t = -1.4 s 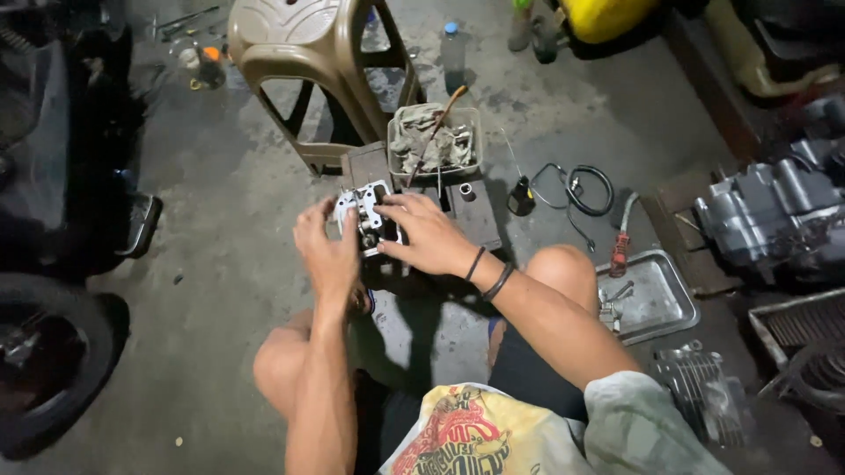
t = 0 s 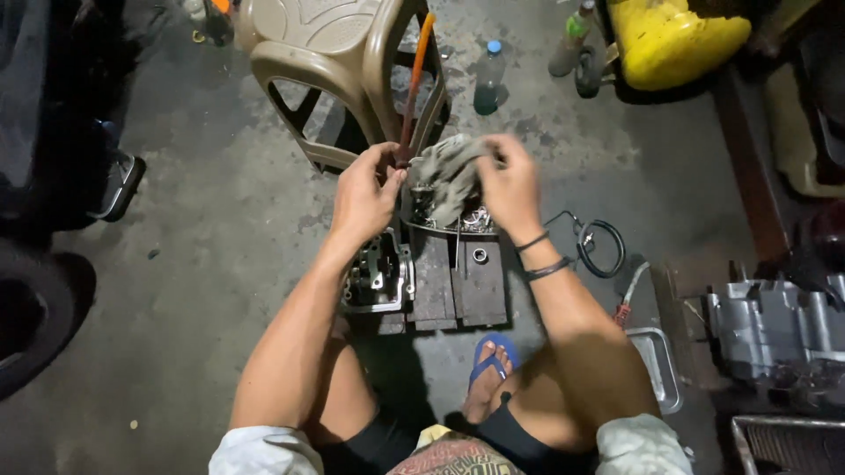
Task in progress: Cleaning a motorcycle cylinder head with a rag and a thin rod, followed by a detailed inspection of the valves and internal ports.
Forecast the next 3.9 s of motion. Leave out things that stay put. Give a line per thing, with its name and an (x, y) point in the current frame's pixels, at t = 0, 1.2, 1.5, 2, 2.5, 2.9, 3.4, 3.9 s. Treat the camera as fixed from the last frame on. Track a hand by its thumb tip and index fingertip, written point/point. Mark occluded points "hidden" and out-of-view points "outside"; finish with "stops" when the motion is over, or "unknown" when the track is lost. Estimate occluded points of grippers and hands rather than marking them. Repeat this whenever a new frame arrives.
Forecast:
grey cloth rag: (449, 174) (528, 166) (634, 199) (548, 200) (599, 288) (587, 276) (582, 279) (607, 245)
thin reddish rod with orange tip: (413, 90) (512, 193) (476, 194) (543, 242) (601, 280) (563, 245) stops
left hand: (401, 174)/(397, 151) (482, 255)/(478, 245) (434, 282)/(437, 264) (455, 337)/(468, 297) (434, 334)/(446, 279) (455, 317)/(475, 265) (449, 307)/(470, 261) (399, 321)/(414, 266)
right hand: (482, 159)/(476, 142) (584, 132)/(568, 112) (721, 161)/(679, 178) (534, 230)/(527, 201) (589, 285)/(593, 282) (587, 277)/(592, 273) (574, 274)/(587, 285) (615, 216)/(615, 204)

